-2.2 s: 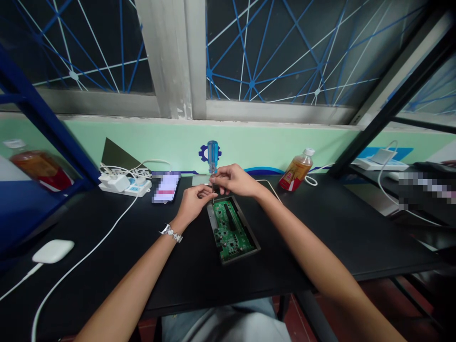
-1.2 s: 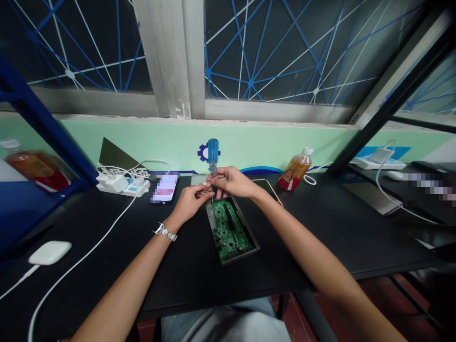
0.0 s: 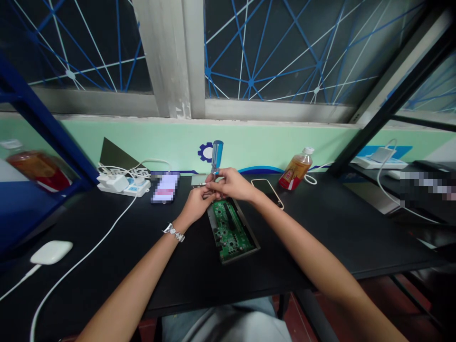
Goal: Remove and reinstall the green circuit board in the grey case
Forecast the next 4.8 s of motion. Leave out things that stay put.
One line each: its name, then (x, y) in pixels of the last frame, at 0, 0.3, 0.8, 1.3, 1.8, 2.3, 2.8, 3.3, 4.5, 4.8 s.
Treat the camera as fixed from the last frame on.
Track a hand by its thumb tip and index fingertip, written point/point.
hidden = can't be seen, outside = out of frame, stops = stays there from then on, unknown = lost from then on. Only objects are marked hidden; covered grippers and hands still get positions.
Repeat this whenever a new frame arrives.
blue-handled screwdriver: (216, 165) (211, 163) (228, 159) (257, 181) (259, 183) (256, 185) (258, 185) (262, 183) (264, 177) (249, 194)
left hand: (220, 195)/(221, 197) (214, 195)/(215, 193) (212, 197)/(212, 192) (215, 205)/(215, 205) (215, 201)/(216, 202) (215, 201)/(215, 201) (209, 194)/(211, 195) (187, 203)/(189, 204) (195, 205)/(197, 200) (214, 199)/(217, 200)
right hand: (207, 187)/(208, 186) (209, 184)/(210, 184) (220, 174)/(219, 179) (240, 185)/(249, 184) (241, 186)/(251, 186) (241, 188)/(250, 186) (242, 186)/(250, 185) (243, 185)/(253, 184) (257, 173)/(255, 180) (240, 194)/(248, 200)

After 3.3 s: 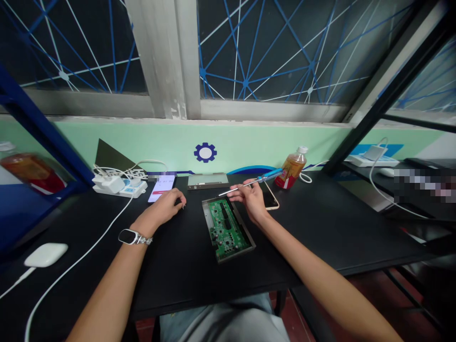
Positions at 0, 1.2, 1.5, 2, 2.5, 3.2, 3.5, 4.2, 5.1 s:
blue-handled screwdriver: (255, 181) (258, 175) (244, 192) (237, 193) (236, 187) stops
green circuit board: (226, 228) (226, 228) (226, 228) (226, 228) (221, 223) (222, 207) (222, 206) (214, 209) (219, 205)
left hand: (183, 203)/(185, 204) (191, 205)/(193, 200) (209, 199)/(213, 200) (210, 197)/(211, 197) (210, 196)/(210, 197) (206, 188)/(216, 187) (211, 195)/(216, 188) (211, 200)/(214, 190) (204, 197)/(207, 191)
right hand: (238, 184)/(248, 183) (252, 172)/(250, 179) (236, 193)/(244, 199) (237, 198)/(241, 201) (221, 214)/(227, 216) (222, 197)/(229, 210) (221, 198)/(226, 210) (226, 192)/(220, 207) (223, 202)/(219, 204)

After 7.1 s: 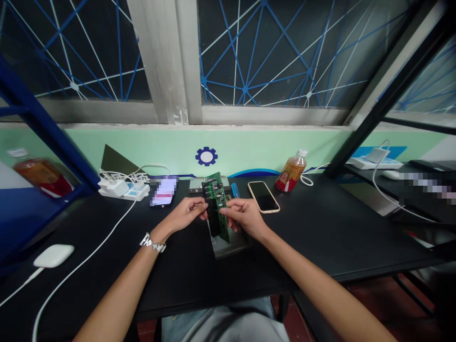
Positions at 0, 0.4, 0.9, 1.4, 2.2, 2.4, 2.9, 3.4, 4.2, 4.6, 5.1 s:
left hand: (212, 206)/(209, 214) (204, 202)/(198, 208) (198, 200)/(203, 188) (215, 204)/(214, 192) (205, 201)/(209, 200) (208, 198)/(214, 200) (207, 199)/(212, 198) (200, 196)/(201, 195) (207, 200)/(197, 201) (211, 202)/(209, 191) (207, 199)/(204, 197)
right hand: (220, 213)/(223, 212) (225, 203)/(235, 216) (240, 195)/(228, 196) (225, 217)/(227, 203) (231, 218)/(220, 196) (223, 229)/(212, 200) (227, 222)/(217, 194) (227, 205)/(225, 200) (226, 206)/(231, 204) (222, 223)/(216, 213) (230, 205)/(235, 204)

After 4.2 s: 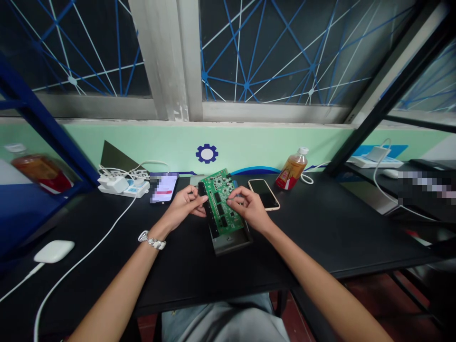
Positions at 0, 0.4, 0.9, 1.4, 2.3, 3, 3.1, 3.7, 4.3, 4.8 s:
left hand: (207, 197)/(197, 198) (212, 199)/(209, 189) (207, 196)/(205, 194) (217, 200)/(212, 197) (194, 183)/(199, 204) (202, 208)/(207, 189) (204, 213)/(210, 193) (205, 210)/(218, 196) (217, 207)/(213, 206) (224, 202)/(206, 205)
right hand: (226, 203)/(232, 201) (222, 220)/(217, 210) (230, 202)/(236, 201) (221, 212)/(222, 216) (222, 217)/(224, 210) (235, 203)/(223, 192) (232, 207)/(221, 191) (217, 230)/(213, 200) (220, 214)/(222, 191) (217, 225)/(223, 185)

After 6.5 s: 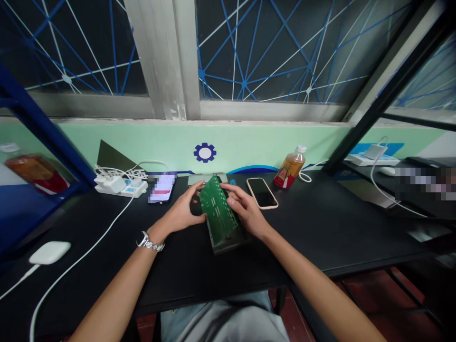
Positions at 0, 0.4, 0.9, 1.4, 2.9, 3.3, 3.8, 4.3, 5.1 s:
green circuit board: (218, 209) (213, 201) (215, 195) (219, 200) (215, 200) (211, 204) (208, 203) (215, 195) (212, 197)
left hand: (208, 216)/(207, 182) (200, 202)/(197, 187) (198, 196)/(197, 193) (197, 198)/(201, 195) (204, 199)/(204, 198) (208, 197)/(211, 195) (204, 198)/(216, 194) (201, 194)/(209, 190) (202, 210)/(212, 220)
right hand: (228, 200)/(220, 187) (223, 204)/(223, 196) (228, 197)/(230, 200) (241, 202)/(232, 188) (227, 230)/(219, 193) (216, 247)/(214, 188) (210, 253)/(220, 183) (224, 227)/(220, 187) (228, 205)/(224, 191)

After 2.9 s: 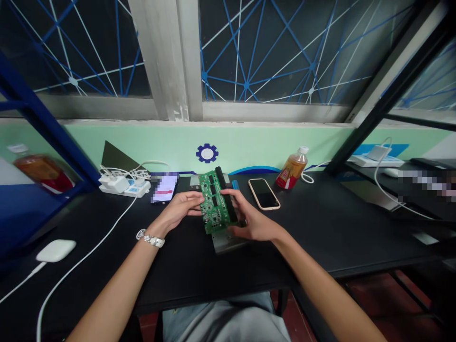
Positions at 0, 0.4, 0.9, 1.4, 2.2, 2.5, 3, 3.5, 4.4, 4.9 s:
green circuit board: (217, 200) (213, 204) (210, 203) (217, 195) (214, 197) (222, 204) (223, 212) (223, 206) (221, 191) (222, 202)
left hand: (206, 199)/(206, 198) (210, 197)/(213, 196) (207, 198)/(219, 194) (204, 194)/(212, 190) (204, 210)/(215, 220) (213, 225)/(222, 208) (214, 220)/(214, 184) (208, 206)/(202, 174) (205, 197)/(204, 198) (207, 202)/(210, 207)
right hand: (229, 230)/(222, 193) (218, 247)/(217, 188) (213, 253)/(222, 183) (227, 227)/(223, 188) (230, 205)/(227, 191) (232, 202)/(226, 187) (231, 205)/(222, 187) (232, 207)/(231, 182) (235, 198)/(237, 191) (242, 205)/(236, 193)

